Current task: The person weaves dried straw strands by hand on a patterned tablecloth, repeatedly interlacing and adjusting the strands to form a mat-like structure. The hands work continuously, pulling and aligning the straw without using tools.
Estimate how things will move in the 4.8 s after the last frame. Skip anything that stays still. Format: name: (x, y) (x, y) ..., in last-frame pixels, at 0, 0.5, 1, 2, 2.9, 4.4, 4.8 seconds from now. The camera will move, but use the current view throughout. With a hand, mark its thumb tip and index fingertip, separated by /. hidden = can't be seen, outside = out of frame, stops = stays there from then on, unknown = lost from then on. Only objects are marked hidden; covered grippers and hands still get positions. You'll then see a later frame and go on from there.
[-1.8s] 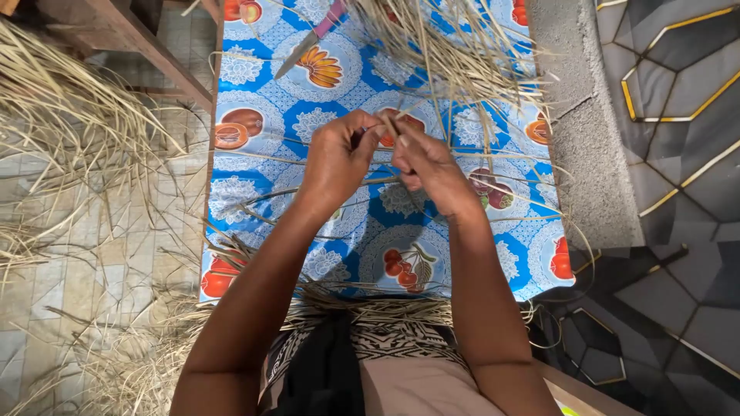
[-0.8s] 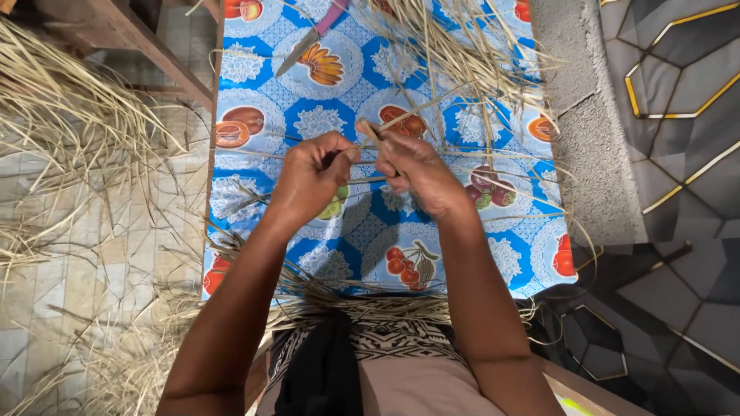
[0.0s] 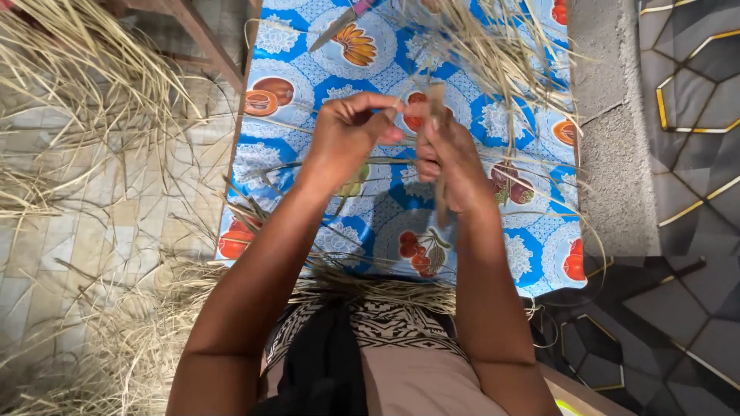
flat wooden scraper stick: (439, 150) (419, 143) (415, 130) (404, 144) (533, 110) (425, 117) (454, 150)
single dried straw strand: (414, 107) (394, 106) (394, 108) (398, 105) (448, 111) (416, 119) (424, 96)
left hand: (393, 118)/(404, 105) (393, 108)/(396, 100) (390, 109)/(399, 98) (397, 103)/(401, 109) (421, 126)/(428, 130) (407, 125)/(418, 128) (407, 110)/(415, 111)
right hand: (430, 118)/(405, 119) (394, 123)/(386, 124) (392, 122)/(385, 134) (393, 133)/(382, 141) (524, 69)/(521, 75) (425, 113)/(417, 137) (437, 116)/(427, 118)

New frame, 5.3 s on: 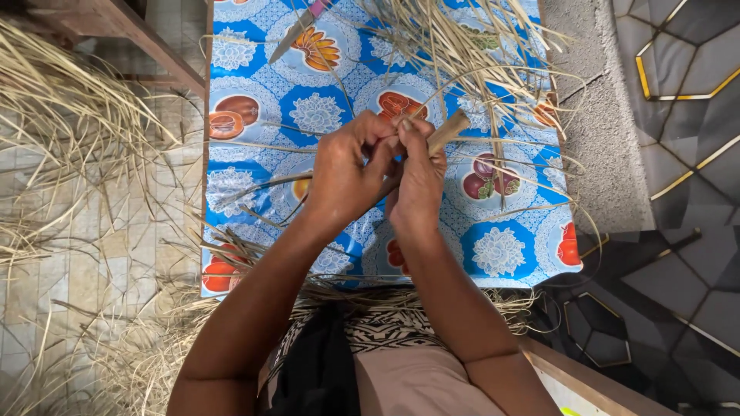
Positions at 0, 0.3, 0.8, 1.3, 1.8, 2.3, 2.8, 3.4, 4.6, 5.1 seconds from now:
flat wooden scraper stick: (425, 146) (420, 139) (460, 113) (396, 138) (377, 130) (409, 128) (379, 134) (366, 109) (390, 119) (402, 157)
single dried straw strand: (407, 121) (399, 122) (406, 154) (377, 94) (365, 122) (353, 127) (362, 116) (355, 112) (355, 94) (363, 112)
left hand: (393, 140)/(392, 145) (379, 147)/(383, 152) (378, 189)/(374, 205) (351, 122)/(359, 121) (349, 131)/(355, 132) (304, 164)/(311, 161) (347, 115)/(359, 122) (349, 121)/(363, 116) (359, 98)/(360, 87) (362, 107)/(364, 95)
right hand: (404, 120)/(404, 128) (404, 110)/(393, 116) (462, 67)/(456, 74) (393, 123)/(388, 150) (371, 111)/(375, 141) (396, 96)/(396, 126) (373, 105)/(365, 139) (364, 108)/(363, 130) (360, 112)/(350, 116) (365, 149)/(359, 157)

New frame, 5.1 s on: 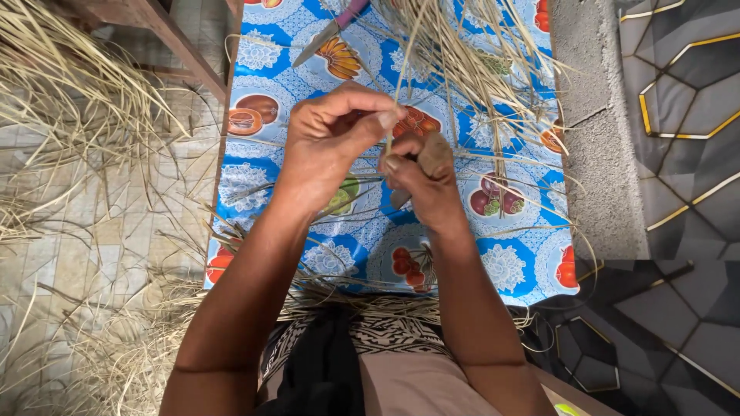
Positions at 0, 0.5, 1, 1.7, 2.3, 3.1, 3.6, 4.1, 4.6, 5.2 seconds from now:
flat wooden scraper stick: (423, 168) (404, 150) (398, 160) (506, 129) (440, 141) (463, 166) (417, 116) (424, 132) (416, 157) (404, 175)
single dried straw strand: (393, 121) (378, 116) (375, 141) (426, 129) (410, 126) (395, 130) (409, 124) (402, 133) (399, 111) (390, 130)
left hand: (395, 116)/(399, 105) (377, 119)/(384, 114) (380, 123)/(388, 124) (388, 153)/(397, 149) (384, 137)/(395, 138) (320, 149)/(332, 149) (402, 127)/(410, 135) (380, 143)/(395, 143) (392, 118)/(400, 108) (392, 132)/(395, 125)
right hand: (388, 157)/(381, 164) (382, 135)/(370, 140) (381, 150)/(371, 157) (505, 82)/(488, 92) (436, 113)/(418, 134) (468, 107)/(456, 143) (419, 117)/(409, 131) (427, 111)/(413, 140) (391, 131)/(382, 143) (388, 147)/(385, 158)

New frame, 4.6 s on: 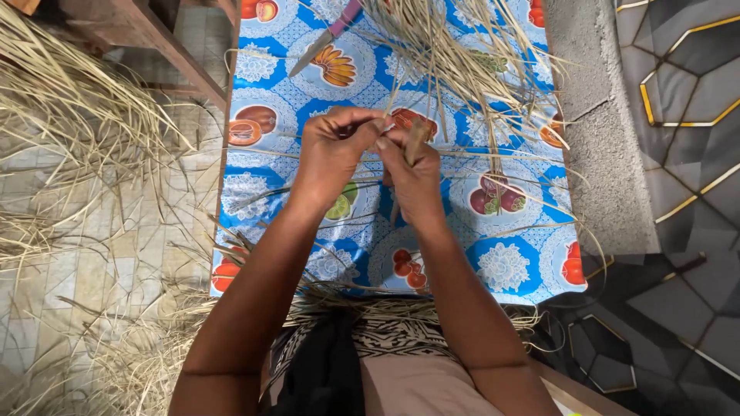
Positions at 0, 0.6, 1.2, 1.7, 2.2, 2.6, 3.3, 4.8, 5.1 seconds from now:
flat wooden scraper stick: (408, 159) (398, 178) (404, 183) (402, 189) (390, 195) (368, 200) (372, 201) (377, 140) (400, 157)
single dried straw strand: (388, 116) (381, 135) (396, 131) (396, 138) (388, 138) (368, 144) (372, 115) (380, 134) (380, 136)
left hand: (381, 123)/(388, 113) (383, 136)/(386, 129) (336, 111)/(351, 111) (389, 148)/(397, 140) (392, 138)/(399, 134) (388, 116)/(394, 112) (386, 73)/(393, 77) (360, 145)/(372, 143) (354, 152)/(366, 150)
right hand: (382, 136)/(374, 147) (380, 152)/(379, 163) (391, 153)/(389, 171) (389, 161)/(385, 174) (374, 171)/(369, 186) (349, 182)/(350, 195) (352, 186)/(356, 168) (377, 136)/(371, 164) (391, 131)/(392, 159)

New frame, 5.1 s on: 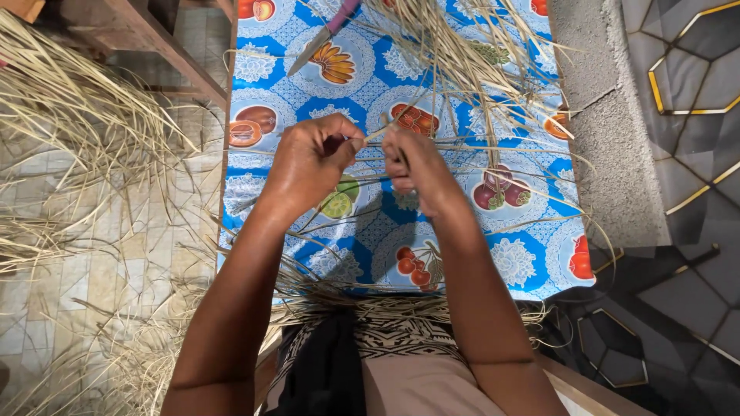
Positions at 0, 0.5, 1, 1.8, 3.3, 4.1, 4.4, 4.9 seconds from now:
flat wooden scraper stick: (399, 153) (400, 133) (415, 160) (417, 161) (433, 129) (389, 152) (379, 165) (381, 176)
single dried straw strand: (377, 132) (372, 131) (375, 133) (367, 137) (391, 104) (385, 106) (372, 121) (359, 111)
left hand: (352, 149)/(363, 146) (339, 146)/(347, 125) (346, 146)/(363, 153) (338, 152)/(349, 158) (388, 108)/(394, 100) (378, 103)/(387, 113) (362, 93)/(376, 98) (363, 56)/(373, 57)
right hand: (389, 126)/(391, 154) (390, 117)/(394, 146) (389, 115)/(391, 146) (398, 117)/(391, 147) (402, 111)/(388, 122) (389, 145)/(386, 133) (373, 158)/(369, 159) (361, 159)/(360, 171)

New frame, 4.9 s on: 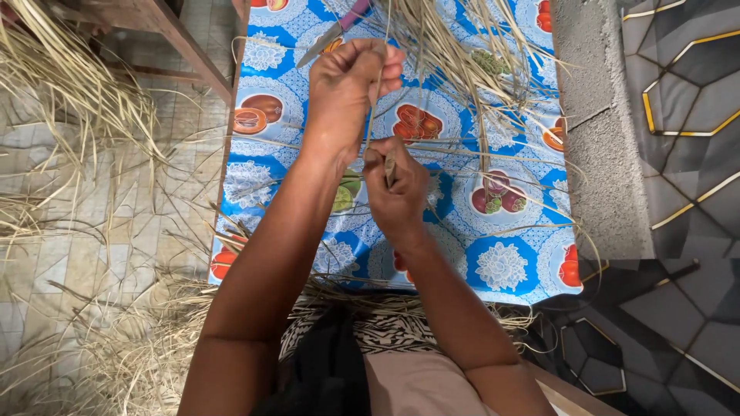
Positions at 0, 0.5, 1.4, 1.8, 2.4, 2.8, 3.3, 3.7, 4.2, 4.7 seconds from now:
flat wooden scraper stick: (390, 172) (415, 165) (381, 179) (377, 187) (444, 167) (431, 137) (444, 174) (441, 141) (430, 165) (419, 125)
single dried straw strand: (375, 106) (408, 110) (379, 106) (374, 118) (432, 112) (420, 116) (407, 127) (387, 121) (397, 130) (405, 133)
left hand: (383, 53)/(393, 55) (411, 118)/(419, 111) (415, 26)/(432, 38) (437, 27)/(442, 48) (415, 124)/(425, 125) (398, 124)/(410, 121) (366, 134)/(386, 134) (327, 134)/(345, 125) (373, 130)/(386, 132) (393, 139)/(409, 140)
right hand: (372, 154)/(369, 166) (404, 127)/(395, 137) (355, 168)/(351, 171) (351, 171)/(350, 180) (470, 102)/(438, 114) (429, 118)/(414, 144) (437, 117)/(433, 150) (440, 113)/(431, 140) (421, 126)/(413, 154) (412, 128)/(400, 138)

